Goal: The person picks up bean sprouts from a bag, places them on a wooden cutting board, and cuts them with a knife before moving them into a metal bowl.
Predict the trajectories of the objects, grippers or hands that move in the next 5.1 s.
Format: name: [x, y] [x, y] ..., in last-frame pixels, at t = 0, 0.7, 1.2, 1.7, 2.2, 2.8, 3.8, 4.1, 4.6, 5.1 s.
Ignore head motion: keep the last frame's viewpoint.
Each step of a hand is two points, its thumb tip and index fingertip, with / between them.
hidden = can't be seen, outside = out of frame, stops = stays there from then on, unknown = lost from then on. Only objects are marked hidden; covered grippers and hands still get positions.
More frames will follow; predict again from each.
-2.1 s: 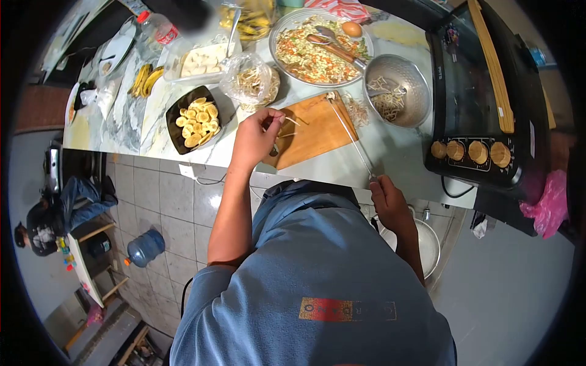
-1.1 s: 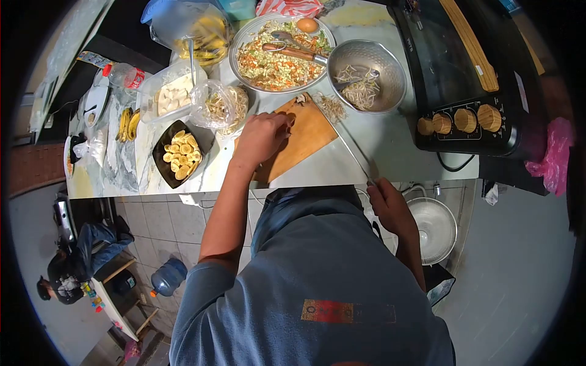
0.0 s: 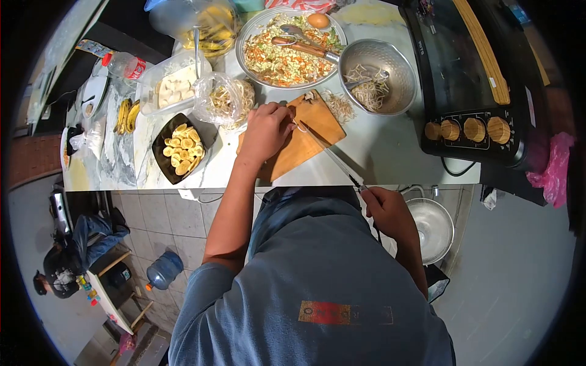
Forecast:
long kitchen knife: [341, 165] [341, 165] [359, 152] [367, 163] [346, 150] [339, 154] [332, 162] [331, 163] [348, 150] [364, 164]
bean sprout: [297, 125] [296, 127] [300, 115] [366, 80] hidden hidden hidden hidden hidden hidden
bean sprout: hidden hidden hidden hidden hidden [287, 134] [288, 136] [288, 137] [289, 136] [332, 98]
left hand: [293, 126]/[290, 116] [290, 127]/[287, 122] [294, 118]/[289, 115] [357, 79]/[352, 72] [272, 121]/[270, 115] [283, 140]/[278, 135] [285, 143]/[281, 139] [285, 143]/[281, 140] [285, 144]/[282, 141] [324, 106]/[319, 104]
right hand: [363, 190]/[364, 202] [361, 191]/[365, 200] [377, 178]/[378, 186] [381, 189]/[382, 190] [366, 173]/[366, 171] [360, 179]/[361, 179] [351, 184]/[356, 192] [350, 185]/[355, 191] [364, 179]/[368, 173] [384, 186]/[385, 189]

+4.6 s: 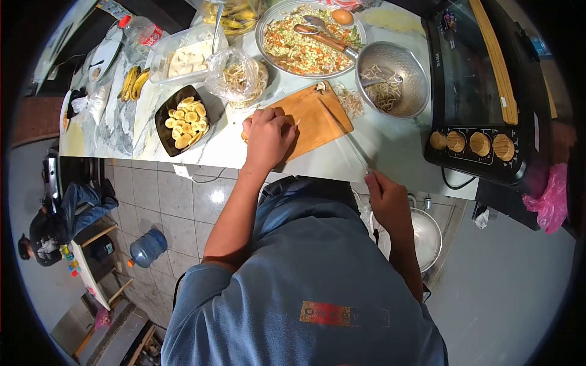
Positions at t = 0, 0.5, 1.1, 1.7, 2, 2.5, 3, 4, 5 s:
long kitchen knife: [354, 145] [369, 161] [384, 155] [359, 144] [358, 144] [360, 143] [366, 144] [346, 135] [344, 133]
bean sprout: [297, 124] [346, 92] hidden hidden hidden hidden hidden hidden hidden
left hand: [292, 131]/[289, 127] [337, 98]/[333, 95] [339, 73]/[333, 68] [258, 130]/[252, 122] [267, 136]/[258, 135] [271, 123]/[263, 121] [300, 115]/[294, 115] [297, 118]/[290, 115] unknown
right hand: [367, 176]/[370, 172] [386, 186]/[385, 190] [404, 180]/[402, 186] [387, 163]/[385, 161] [387, 164]/[386, 164] [387, 164]/[386, 161] [389, 165]/[387, 163] [370, 153]/[370, 158] [369, 152]/[374, 159]

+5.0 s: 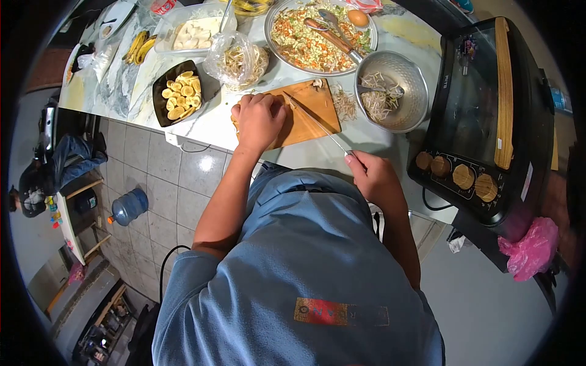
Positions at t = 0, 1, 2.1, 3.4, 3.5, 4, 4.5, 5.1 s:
long kitchen knife: [329, 135] [349, 138] [375, 168] [335, 144] [333, 142] [343, 140] [361, 148] [371, 168]
bean sprout: hidden [289, 102] [373, 89] hidden hidden hidden hidden hidden
bean sprout: hidden hidden hidden [241, 120] [239, 121] [240, 105] [305, 82] [376, 86]
right hand: [348, 158]/[353, 165] [364, 162]/[367, 170] [382, 198]/[388, 190] [356, 172]/[360, 166] [356, 171]/[360, 164] [364, 171]/[368, 164] [376, 179]/[379, 175] [380, 202]/[382, 199]

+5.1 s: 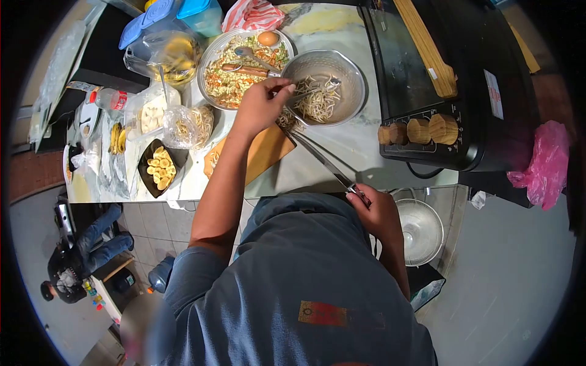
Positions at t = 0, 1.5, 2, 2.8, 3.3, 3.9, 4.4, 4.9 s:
long kitchen knife: [330, 167] [296, 152] [300, 154] [289, 162] [290, 158] [313, 155] [327, 171] [310, 168]
bean sprout: hidden [231, 147] [248, 139] [248, 139] [248, 140] [249, 135] [298, 93] hidden
left hand: [292, 89]/[288, 84] [230, 150]/[227, 147] [246, 152]/[239, 147] [246, 143]/[244, 145] [246, 143]/[244, 145] [245, 140]/[242, 140] [292, 97]/[289, 95] [232, 121]/[231, 120]
right hand: [350, 195]/[355, 192] [324, 172]/[328, 163] [324, 171]/[328, 169] [311, 178]/[317, 183] [310, 175]/[319, 182] [330, 174]/[335, 178] [347, 195]/[349, 199] [333, 187]/[338, 191]

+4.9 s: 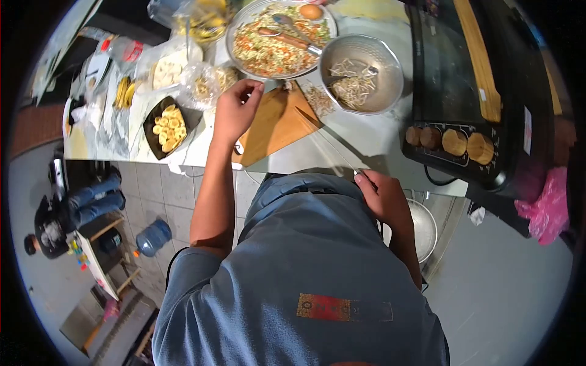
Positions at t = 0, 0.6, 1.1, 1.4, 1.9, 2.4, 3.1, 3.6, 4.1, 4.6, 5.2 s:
long kitchen knife: [337, 153] [314, 145] [327, 135] [320, 140] [316, 142] [316, 143] [351, 151] [345, 155] [322, 140] stops
bean sprout: hidden [231, 148] [259, 122] [276, 114] [275, 115] [276, 115] [316, 82] hidden hidden hidden hidden
left hand: [262, 88]/[260, 88] [228, 153]/[224, 147] [255, 126]/[249, 127] [273, 116]/[267, 119] [274, 116]/[267, 120] [275, 116]/[267, 120] [311, 82]/[305, 83] [296, 84]/[290, 85] [223, 137]/[221, 133] [233, 135]/[227, 129] [232, 132]/[226, 131]
right hand: [358, 177]/[361, 182] [341, 164]/[344, 162] [347, 157]/[348, 153] [342, 161]/[343, 165] [338, 163]/[341, 170] [336, 166]/[343, 171] [369, 178]/[370, 178] [363, 180]/[365, 180] [347, 162]/[348, 159] [346, 160]/[346, 154] [347, 159]/[347, 152]

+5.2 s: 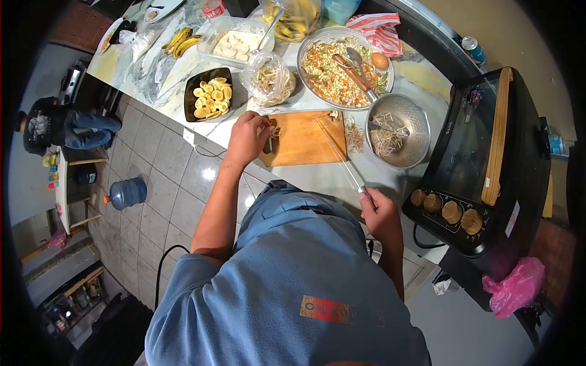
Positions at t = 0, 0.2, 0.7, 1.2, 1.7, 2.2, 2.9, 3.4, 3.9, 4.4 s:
bean sprout: hidden hidden hidden hidden [275, 118] [275, 117] [301, 125] [311, 127] stops
left hand: [270, 130]/[266, 127] [264, 125]/[261, 122] [267, 124]/[264, 121] [277, 124]/[272, 122] [275, 119]/[268, 121] [272, 118]/[274, 115] [292, 125]/[290, 125] [307, 133]/[303, 130] stops

